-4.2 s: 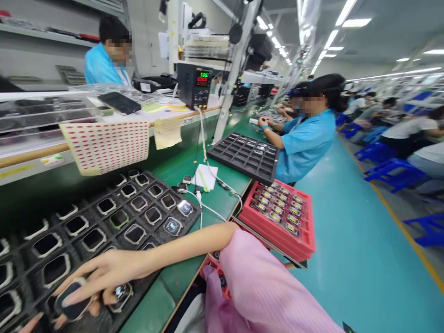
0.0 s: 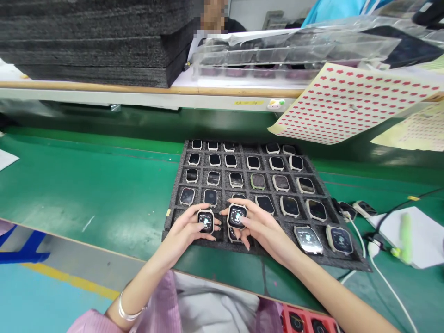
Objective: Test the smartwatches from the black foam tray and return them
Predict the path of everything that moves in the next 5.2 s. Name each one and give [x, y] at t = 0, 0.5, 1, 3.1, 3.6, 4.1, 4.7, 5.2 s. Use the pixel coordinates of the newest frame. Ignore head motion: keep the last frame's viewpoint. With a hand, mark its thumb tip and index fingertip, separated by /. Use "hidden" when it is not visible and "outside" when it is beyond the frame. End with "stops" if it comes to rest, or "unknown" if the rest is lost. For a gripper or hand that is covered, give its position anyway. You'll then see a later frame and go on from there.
silver square smartwatch: [237, 216] [237, 220] [234, 222] [245, 241] [245, 235] [245, 230] [240, 225] [240, 227]
right hand: [239, 216]/[229, 199] [237, 220]/[229, 198] [234, 219]/[227, 198] [255, 259]/[228, 220] [250, 245]/[229, 214] [248, 232]/[233, 210] [242, 226]/[232, 203] [240, 224]/[230, 203]

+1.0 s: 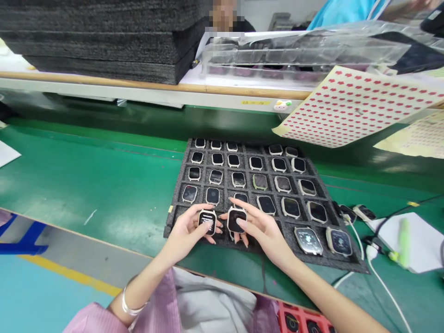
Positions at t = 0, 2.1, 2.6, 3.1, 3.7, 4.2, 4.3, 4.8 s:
silver square smartwatch: [207, 222] hidden hidden hidden [212, 222] [213, 224] [213, 224] [197, 217]
silver square smartwatch: [237, 220] [248, 239] [248, 234] [248, 228] [243, 224] [242, 226] [243, 226] [214, 229]
right hand: [237, 218]/[230, 197] [258, 257]/[231, 219] [253, 243]/[233, 213] [252, 231]/[236, 209] [245, 225]/[235, 202] [243, 223]/[234, 202] [242, 222]/[233, 203] [216, 243]/[208, 216]

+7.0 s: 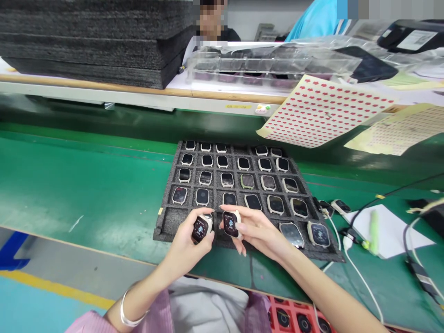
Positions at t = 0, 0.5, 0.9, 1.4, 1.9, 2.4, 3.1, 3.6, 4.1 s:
silver square smartwatch: [201, 228] [201, 230] [202, 228] [198, 227] [200, 222] [201, 222] [199, 222] [195, 221] [193, 221]
silver square smartwatch: [231, 224] [232, 225] [231, 225] [233, 224] [229, 220] [230, 221] [228, 222] [223, 224] [222, 238]
left hand: [211, 232]/[212, 213] [210, 232]/[211, 214] [210, 230]/[211, 212] [207, 228]/[208, 209] [211, 228]/[206, 203] [201, 222]/[206, 204] [203, 223]/[204, 203] [201, 219]/[202, 204] [199, 217]/[200, 204]
right hand: [237, 224]/[220, 205] [236, 227]/[219, 206] [235, 226]/[219, 206] [236, 225]/[221, 206] [235, 220]/[221, 203] [233, 219]/[221, 199] [225, 236]/[221, 200] [233, 224]/[227, 204] [266, 232]/[263, 224]

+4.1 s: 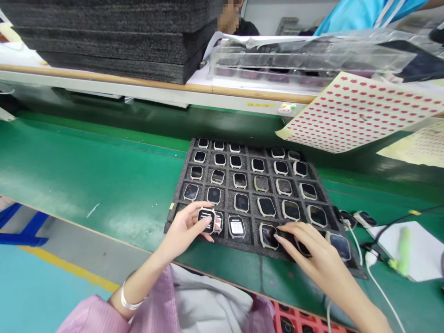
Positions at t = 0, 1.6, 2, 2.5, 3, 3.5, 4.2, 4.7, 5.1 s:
silver square smartwatch: [206, 220] [172, 219] stops
silver square smartwatch: [268, 236] [263, 252] [273, 261] [277, 265] [276, 261] stops
silver square smartwatch: [304, 243] [292, 266] [337, 269] [337, 281] [323, 265] [312, 261] [310, 263] stops
left hand: [212, 217]/[213, 204] [260, 246]/[253, 243] [266, 259]/[264, 249] [276, 253]/[265, 236] unknown
right hand: [281, 239]/[278, 230] [290, 263]/[290, 244] [328, 265]/[326, 259] [356, 294]/[321, 254] [340, 268]/[312, 240] [326, 263]/[306, 239] [316, 266]/[303, 244] stops

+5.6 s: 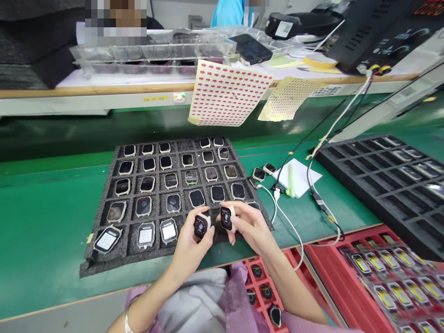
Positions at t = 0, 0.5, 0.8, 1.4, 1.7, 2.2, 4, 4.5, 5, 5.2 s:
silver square smartwatch: [201, 226] [203, 222] [204, 223] [205, 224] [205, 227] [205, 226] [174, 230] stops
silver square smartwatch: [227, 217] [230, 215] [230, 217] [230, 218] [231, 218] [238, 213] [211, 225] [211, 232] stops
silver square smartwatch: [253, 206] [253, 206] [253, 206] [253, 206] [253, 206] hidden [234, 219] [235, 222] [232, 227] [232, 228]
left hand: [212, 227]/[208, 210] [204, 221]/[205, 205] [202, 222]/[205, 206] [206, 223]/[207, 210] [211, 224]/[209, 212] [215, 229]/[207, 210] [222, 222]/[215, 205] [220, 234]/[214, 208] [217, 235]/[216, 212] [218, 236]/[217, 214]
right hand: [230, 217]/[222, 204] [236, 213]/[224, 199] [233, 216]/[223, 195] [230, 215]/[224, 197] [233, 216]/[226, 195] [248, 211]/[237, 193] [244, 222]/[234, 202] [244, 224]/[235, 204] [238, 232]/[230, 213] [237, 233]/[230, 213]

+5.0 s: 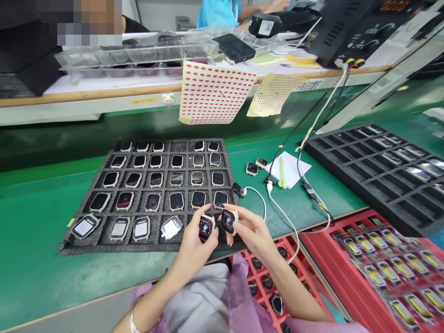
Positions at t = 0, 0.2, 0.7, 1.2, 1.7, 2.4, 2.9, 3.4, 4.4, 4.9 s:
left hand: [214, 229]/[211, 207] [214, 229]/[212, 209] [214, 230]/[213, 210] [213, 229]/[211, 209] [213, 228]/[209, 209] [206, 227]/[208, 207] [209, 227]/[210, 209] [204, 223]/[205, 207] [215, 230]/[207, 204] [209, 210]/[201, 199]
right hand: [232, 224]/[224, 206] [232, 224]/[224, 207] [232, 225]/[223, 208] [231, 224]/[223, 207] [231, 225]/[222, 207] [236, 225]/[228, 204] [234, 225]/[227, 206] [231, 233]/[227, 207] [223, 198]/[218, 194] [219, 199]/[218, 201]

